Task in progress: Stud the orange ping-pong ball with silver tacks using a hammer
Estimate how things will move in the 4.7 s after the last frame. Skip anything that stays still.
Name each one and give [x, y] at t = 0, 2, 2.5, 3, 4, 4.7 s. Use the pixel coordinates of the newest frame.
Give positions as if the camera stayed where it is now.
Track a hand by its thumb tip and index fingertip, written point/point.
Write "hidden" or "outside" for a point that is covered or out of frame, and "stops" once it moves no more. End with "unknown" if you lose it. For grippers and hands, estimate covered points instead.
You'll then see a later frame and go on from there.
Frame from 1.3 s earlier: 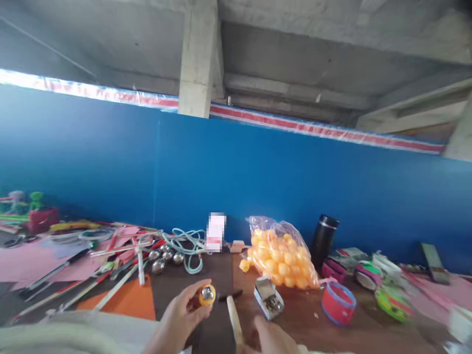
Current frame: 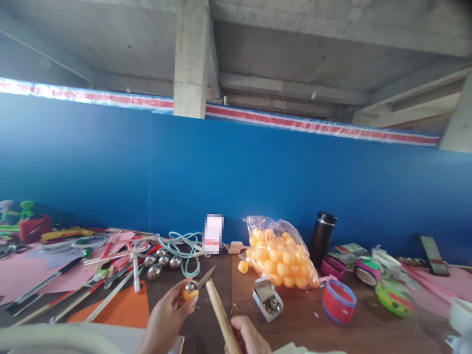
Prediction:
small wooden-handled hammer: hidden hidden hidden [224, 305] [228, 336] [228, 336]

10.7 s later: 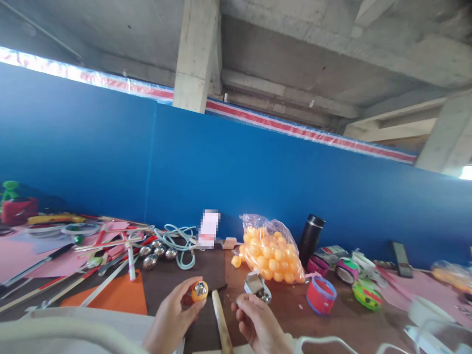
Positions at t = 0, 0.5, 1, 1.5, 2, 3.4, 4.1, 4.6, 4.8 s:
orange ping-pong ball studded with tacks: [200, 291] [206, 298] [208, 300] [210, 301] [212, 304] [211, 306] stops
left hand: [204, 297]/[203, 280] [212, 307]/[211, 285] [212, 312]/[211, 287] [216, 312]/[213, 289] [217, 314]/[215, 291] [219, 318]/[218, 296] stops
right hand: [238, 296]/[239, 303] [222, 305]/[224, 314] [224, 304]/[225, 310] [221, 309]/[219, 309] [221, 307]/[221, 311] [224, 309]/[225, 315] [223, 314]/[226, 317] stops

